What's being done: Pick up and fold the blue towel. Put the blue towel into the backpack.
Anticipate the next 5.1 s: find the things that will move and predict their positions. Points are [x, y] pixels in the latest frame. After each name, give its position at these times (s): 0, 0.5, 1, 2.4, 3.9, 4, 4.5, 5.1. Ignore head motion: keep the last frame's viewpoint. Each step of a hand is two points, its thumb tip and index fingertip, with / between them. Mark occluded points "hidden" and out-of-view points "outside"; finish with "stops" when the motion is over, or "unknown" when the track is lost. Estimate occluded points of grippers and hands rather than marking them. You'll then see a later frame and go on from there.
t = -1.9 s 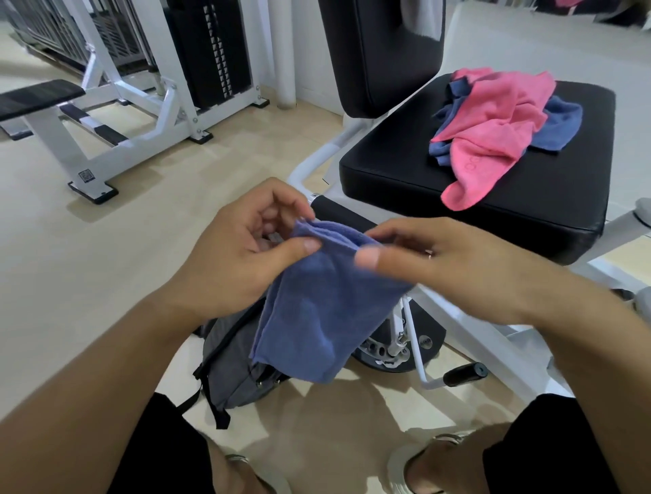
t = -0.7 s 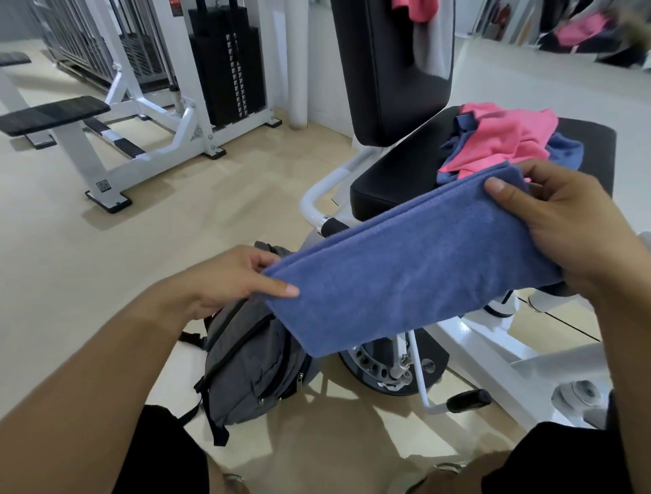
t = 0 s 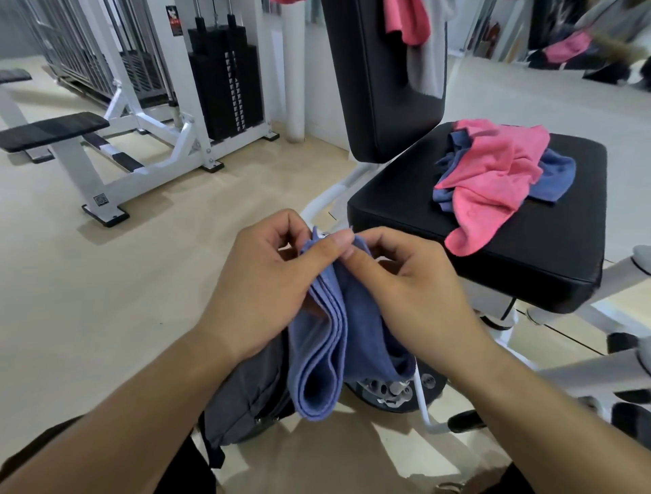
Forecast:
blue towel: [341, 324] [328, 320] [333, 326] [334, 275] [295, 339] [294, 333] [285, 329] [261, 366]
gray backpack: [249, 392] [249, 392] [249, 392] [249, 392] [247, 358] [249, 357] [238, 349] [237, 352]
left hand: [350, 234]/[310, 256] [320, 229]/[308, 254] [318, 292]/[329, 284] [315, 271]/[335, 243] [275, 301]/[263, 300] [275, 304]/[259, 301] [213, 319]/[211, 318] [222, 329]/[222, 321]
right hand: [343, 242]/[335, 256] [347, 313]/[317, 258] [360, 329]/[346, 248] [360, 300]/[347, 241] [307, 346]/[295, 317] [307, 337]/[294, 313] [298, 330]/[305, 322] [262, 357]/[274, 356]

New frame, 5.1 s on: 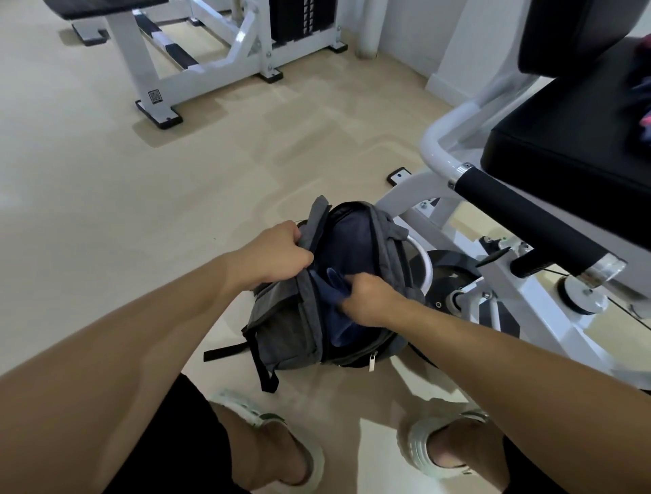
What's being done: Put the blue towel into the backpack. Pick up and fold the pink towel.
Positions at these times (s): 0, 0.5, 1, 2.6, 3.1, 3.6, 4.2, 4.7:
blue towel: [334, 304] [330, 293] [336, 315] [362, 322] stops
pink towel: [646, 120] [646, 120] [646, 120] [589, 118] [506, 157] [433, 191] [430, 201] [378, 190]
gray backpack: [325, 287] [329, 288] [326, 287] [317, 308] stops
blue towel: [643, 92] [643, 92] [643, 92] outside outside [645, 112] outside outside
left hand: [305, 258]/[303, 250] [306, 258]/[305, 249] [311, 251]/[308, 231] outside unknown
right hand: [336, 295]/[345, 296] [336, 320]/[339, 319] [347, 315]/[342, 299] outside [621, 168]/outside [592, 143]/outside [631, 110]/outside [435, 190]/[436, 159]

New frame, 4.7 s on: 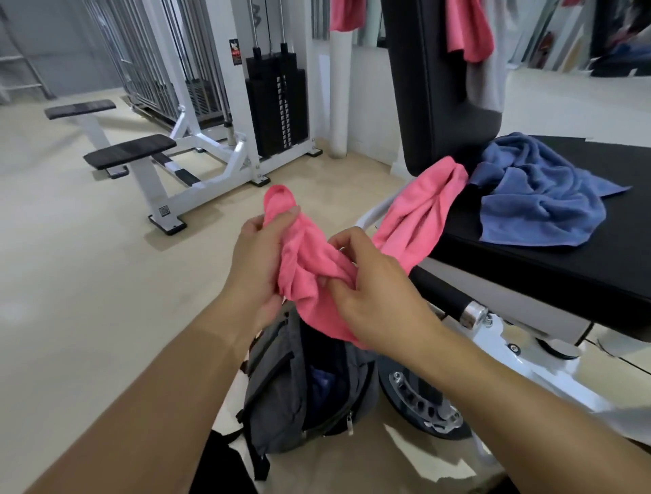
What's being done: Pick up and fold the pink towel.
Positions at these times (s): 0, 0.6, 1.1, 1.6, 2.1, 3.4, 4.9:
pink towel: [331, 270] [321, 289] [243, 325] [280, 353] [292, 322] [300, 338] [314, 337]
left hand: [303, 207]/[295, 221] [279, 275]/[299, 261] [185, 248]/[193, 247] [289, 325]/[269, 320] [261, 248]/[245, 264] [298, 296]/[305, 276] [305, 274]/[316, 307]
right hand: [332, 273]/[328, 254] [314, 258]/[324, 276] [249, 329]/[258, 343] [284, 309]/[275, 305] [307, 291]/[295, 305] [306, 311]/[316, 287] [317, 279]/[322, 283]

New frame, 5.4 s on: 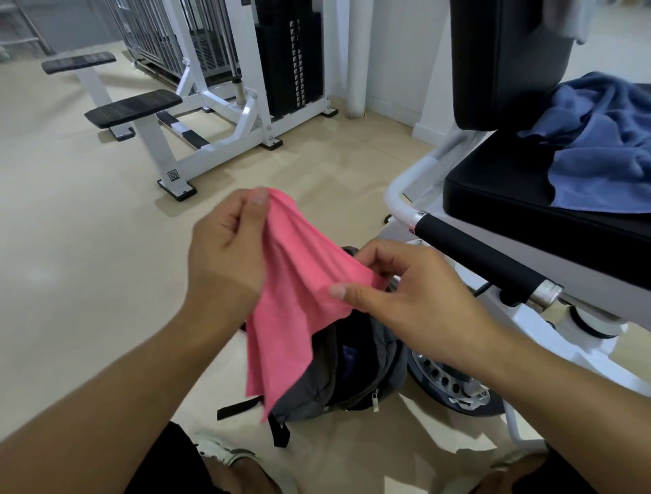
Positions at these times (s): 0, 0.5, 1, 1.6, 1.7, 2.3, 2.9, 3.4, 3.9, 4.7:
pink towel: [295, 285] [267, 280] [268, 281] [336, 307] [320, 313] [331, 322] [340, 328] [336, 304] [339, 337] [316, 329]
left hand: [259, 191]/[285, 206] [184, 192]/[197, 196] [206, 192]/[221, 195] [210, 201]/[223, 209] [220, 204]/[232, 211] [338, 243]/[351, 248] [362, 274]/[366, 262] [301, 218]/[310, 224] [317, 229]/[323, 239] [293, 277]/[329, 240]
right hand: [329, 288]/[351, 287] [355, 288]/[351, 286] [399, 296]/[382, 297] [389, 247]/[395, 239] [389, 252]/[393, 250] [351, 271]/[347, 264] [356, 267]/[369, 272] [368, 261]/[446, 270] [365, 316]/[381, 317] [325, 324]/[319, 268]

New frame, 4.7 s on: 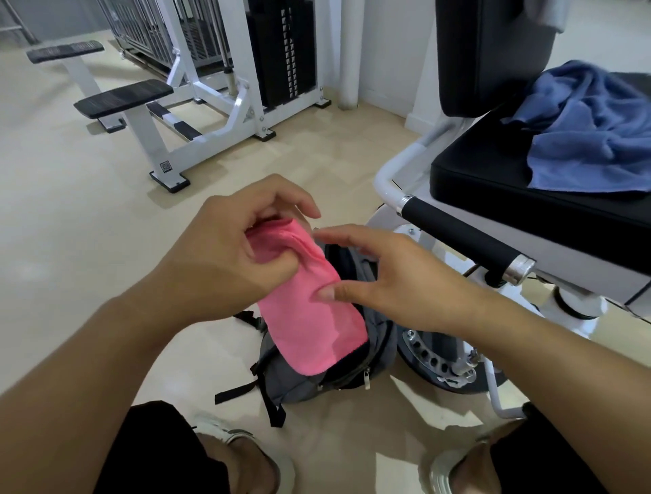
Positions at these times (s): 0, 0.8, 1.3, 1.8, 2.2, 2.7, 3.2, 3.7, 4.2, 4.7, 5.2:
pink towel: [307, 300] [311, 288] [297, 279] [337, 306] [340, 292] [332, 303] [341, 313] [337, 302] [316, 307] [324, 298] [354, 328]
left hand: [285, 252]/[318, 215] [238, 207]/[253, 182] [210, 218]/[234, 210] [353, 296]/[333, 280] [352, 264]/[347, 252] [349, 259]/[347, 259] [361, 276]/[357, 276] [333, 254]/[315, 249] [270, 270]/[222, 286] [266, 284]/[244, 269] [338, 286]/[337, 277]
right hand: [316, 297]/[311, 246] [336, 313]/[369, 294] [358, 279]/[357, 284] [337, 294]/[351, 249] [374, 242]/[370, 278] [361, 258]/[370, 261] [361, 256]/[374, 252] [368, 242]/[370, 254] [409, 247]/[403, 258] [407, 247]/[401, 258] [347, 276]/[347, 274]

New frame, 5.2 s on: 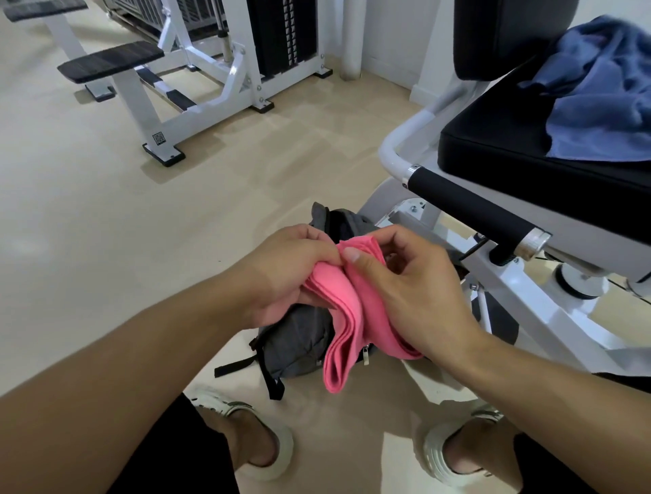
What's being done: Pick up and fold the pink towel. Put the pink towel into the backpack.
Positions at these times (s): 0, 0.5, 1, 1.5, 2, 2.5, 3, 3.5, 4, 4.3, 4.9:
pink towel: [356, 304] [358, 301] [364, 314] [350, 301] [365, 295] [358, 289] [369, 276] [370, 284] [367, 264] [355, 280] [336, 305]
gray backpack: [303, 331] [303, 331] [303, 331] [303, 331] [303, 331] [303, 331] [303, 331] [303, 331] [316, 308] [315, 301] [320, 301]
left hand: [340, 261]/[338, 250] [327, 256]/[345, 242] [371, 287]/[365, 276] [342, 266]/[358, 258] [342, 272]/[345, 286] [329, 262]/[350, 274] [359, 293]/[355, 246] [351, 245]/[358, 239] [334, 266]/[309, 244] [314, 276]/[308, 273] [293, 307]/[308, 291]
right hand: [349, 249]/[349, 247] [353, 286]/[343, 244] [361, 308]/[348, 251] [366, 315]/[374, 289] [381, 292]/[379, 261] [340, 309]/[351, 264] [371, 298]/[354, 258] [386, 301]/[366, 265] [379, 262]/[371, 251] [371, 278]/[362, 285] [336, 299]/[341, 302]

